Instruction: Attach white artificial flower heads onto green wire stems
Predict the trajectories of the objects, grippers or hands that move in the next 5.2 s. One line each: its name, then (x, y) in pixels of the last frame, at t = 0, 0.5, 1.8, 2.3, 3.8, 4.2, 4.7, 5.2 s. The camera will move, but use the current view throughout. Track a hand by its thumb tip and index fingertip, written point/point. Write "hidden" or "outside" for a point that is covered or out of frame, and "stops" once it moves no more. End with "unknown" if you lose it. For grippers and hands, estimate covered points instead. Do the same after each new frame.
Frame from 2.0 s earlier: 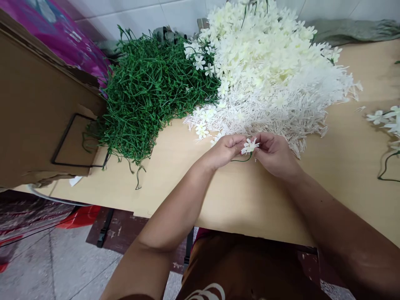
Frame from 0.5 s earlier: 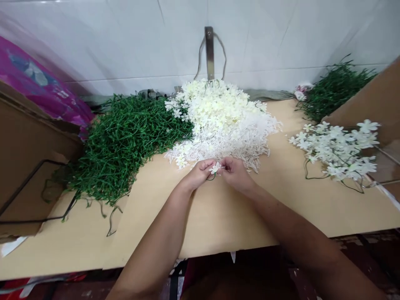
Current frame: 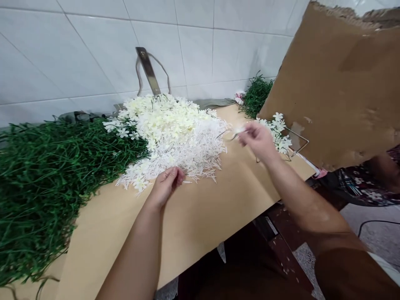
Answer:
bent green wire stem: hidden hidden (144, 127) (183, 195) (194, 212) stops
left hand: (183, 166)/(183, 176) (190, 170)/(187, 179) (184, 168)/(187, 169) (189, 181)/(194, 176) (172, 190)/(176, 188) (144, 173)/(143, 168) (139, 175)/(138, 171) (139, 176)/(139, 173)

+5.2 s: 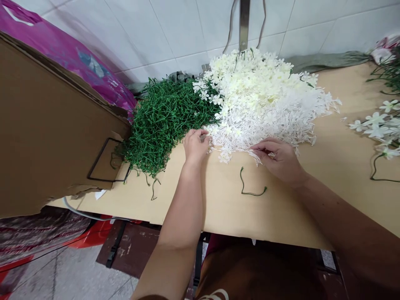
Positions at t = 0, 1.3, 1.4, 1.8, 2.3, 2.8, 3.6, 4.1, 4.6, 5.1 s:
white artificial flower head: (205, 137) (249, 148) (249, 147) (250, 146) (250, 147) (249, 148) (251, 151) (250, 148) (252, 154) (252, 148)
left hand: (207, 137)/(207, 134) (252, 146)/(246, 143) (253, 147)/(247, 145) (253, 147)/(247, 144) (255, 149)/(249, 147) (258, 148)/(250, 146) (257, 145)/(249, 149) (253, 145)/(247, 149) (255, 147)/(248, 152) (252, 144)/(248, 149)

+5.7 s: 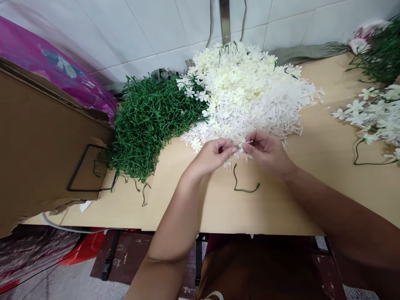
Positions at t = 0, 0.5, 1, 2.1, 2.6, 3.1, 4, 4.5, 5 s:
bent green wire stem: (238, 189) (229, 188) (192, 157) (220, 160) (221, 164) (221, 165) (221, 166) (221, 169) (218, 169)
white artificial flower head: (241, 148) (241, 149) (217, 177) (238, 145) (237, 149) (237, 151) (238, 146) (240, 148) (237, 151)
left hand: (240, 151)/(231, 155) (233, 163)/(233, 165) (208, 131)/(202, 130) (239, 148)/(232, 151) (239, 151)/(233, 152) (238, 153)/(233, 154) (244, 146)/(234, 155) (244, 145)/(237, 155) (245, 147)/(233, 157)
right hand: (237, 150)/(245, 145) (239, 152)/(244, 147) (212, 179)/(219, 175) (236, 147)/(242, 146) (230, 153)/(240, 150) (229, 154)/(240, 151) (234, 152)/(241, 146) (234, 152)/(241, 148) (229, 155)/(239, 152)

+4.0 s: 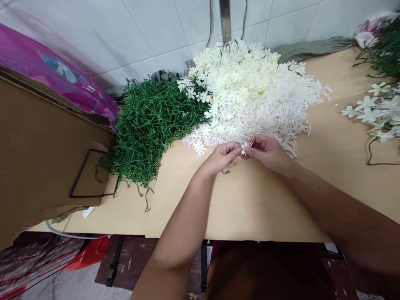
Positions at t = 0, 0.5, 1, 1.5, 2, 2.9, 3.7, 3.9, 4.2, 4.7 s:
bent green wire stem: (226, 169) (226, 172) (223, 172) (224, 171) (246, 156) (250, 206) stops
white artificial flower head: (244, 148) (245, 149) (243, 153) (247, 145) (272, 134) (254, 174) stops
left hand: (251, 148)/(240, 157) (250, 147)/(243, 157) (252, 150)/(238, 159) (247, 142)/(240, 156) (240, 145)/(238, 145) (234, 138)/(232, 138) (209, 130)/(211, 129) (220, 135)/(219, 127) (218, 135)/(221, 132) (222, 128)/(216, 127)
right hand: (240, 154)/(246, 148) (240, 154)/(247, 149) (235, 157)/(244, 154) (247, 147)/(248, 148) (268, 133)/(274, 136) (241, 155)/(240, 159) (224, 128)/(223, 129) (229, 122)/(228, 125) (231, 128)/(231, 131) (229, 134)/(231, 134)

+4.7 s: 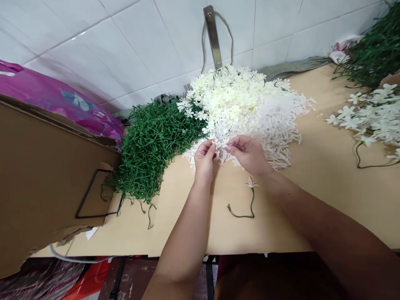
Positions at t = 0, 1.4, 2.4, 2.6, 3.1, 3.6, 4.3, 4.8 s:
bent green wire stem: (251, 216) (251, 216) (251, 216) (251, 216) (251, 216) (242, 213) (219, 185) (214, 188)
white artificial flower head: (252, 183) (252, 183) (252, 183) (252, 183) (252, 183) (260, 189) (234, 193) (223, 200)
white artificial flower head: (217, 146) (224, 151) (228, 151) (227, 152) (228, 155) (228, 162) (225, 161) (224, 162)
left hand: (219, 142)/(214, 141) (228, 148)/(222, 145) (231, 150)/(224, 146) (229, 147)/(225, 150) (219, 179)/(214, 182) (228, 193)/(225, 196) (228, 164)/(222, 166) (225, 162)/(220, 167)
right hand: (225, 148)/(227, 147) (230, 149)/(228, 152) (231, 151)/(229, 153) (229, 150)/(231, 150) (225, 153)/(230, 150) (227, 163)/(230, 157) (226, 161)/(228, 158) (221, 165)/(227, 160)

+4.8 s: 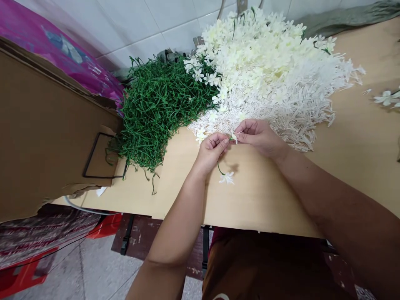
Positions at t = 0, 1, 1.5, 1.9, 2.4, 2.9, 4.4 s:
white artificial flower head: (227, 178) (237, 166) (237, 167) (238, 164) (237, 170) (237, 171) (239, 167)
white artificial flower head: (234, 137) (228, 139) (227, 140) (227, 142) (229, 138) (231, 141) (227, 143)
right hand: (231, 139)/(238, 135) (224, 141)/(231, 140) (223, 143)/(231, 141) (221, 145)/(230, 143) (231, 138)/(233, 136) (230, 140)/(236, 138) (221, 146)/(231, 147)

